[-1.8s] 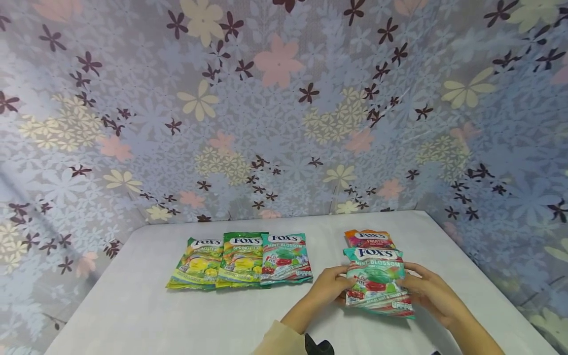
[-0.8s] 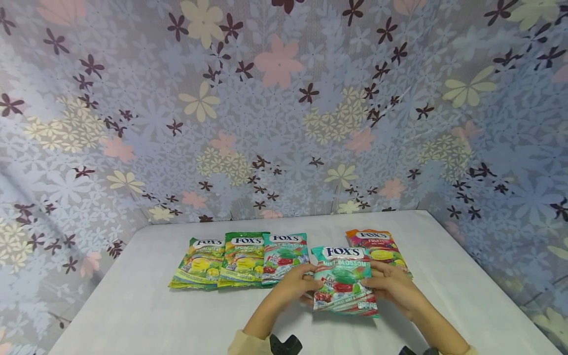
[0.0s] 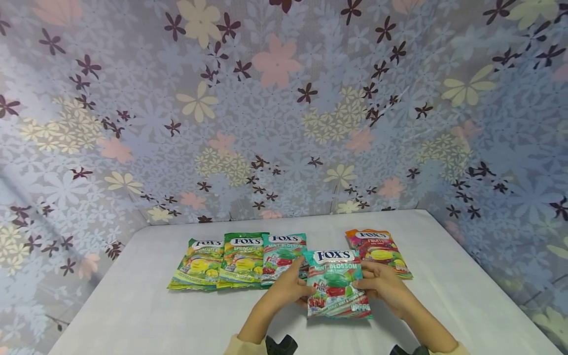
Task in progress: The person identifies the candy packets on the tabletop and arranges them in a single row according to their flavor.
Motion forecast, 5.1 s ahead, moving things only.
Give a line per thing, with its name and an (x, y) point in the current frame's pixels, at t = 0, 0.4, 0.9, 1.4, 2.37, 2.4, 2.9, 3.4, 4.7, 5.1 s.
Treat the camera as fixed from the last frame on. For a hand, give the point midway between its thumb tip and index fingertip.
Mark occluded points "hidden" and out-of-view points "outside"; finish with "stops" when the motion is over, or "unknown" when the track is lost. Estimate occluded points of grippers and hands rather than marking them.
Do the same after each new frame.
teal Fox's Mint Blossom candy packet: (336, 283) (336, 283) (338, 284) (336, 284) (339, 271) (339, 270) (331, 253) (329, 255) (333, 254) (326, 252)
left hand: (317, 270) (317, 268) (317, 263) (316, 263) (323, 263) (324, 263) (321, 253) (317, 254) (336, 246) (363, 252)
right hand: (357, 269) (359, 270) (359, 270) (359, 270) (364, 261) (364, 260) (352, 246) (351, 245) (379, 240) (403, 243)

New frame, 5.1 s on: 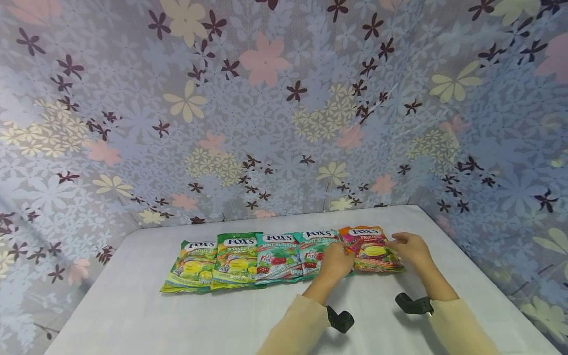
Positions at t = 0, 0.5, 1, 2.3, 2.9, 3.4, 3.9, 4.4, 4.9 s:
orange Fox's Fruits candy packet: (371, 249) (374, 251) (380, 253) (349, 247) (333, 250) (331, 251) (330, 251) (331, 252) (338, 255)
left hand: (356, 248) (360, 250) (372, 256) (333, 249) (317, 251) (315, 252) (314, 252) (315, 252) (322, 255)
right hand: (395, 238) (399, 244) (405, 243) (375, 240) (360, 243) (358, 245) (358, 246) (358, 246) (365, 248)

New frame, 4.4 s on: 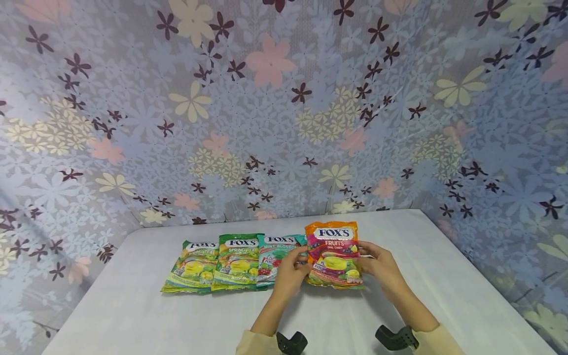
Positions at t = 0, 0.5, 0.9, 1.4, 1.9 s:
orange Fox's Fruits candy packet: (334, 254) (341, 257) (353, 257) (362, 254) hidden
left hand: (317, 255) (324, 258) (339, 258) (346, 254) unknown
right hand: (360, 249) (367, 251) (380, 251) (387, 249) unknown

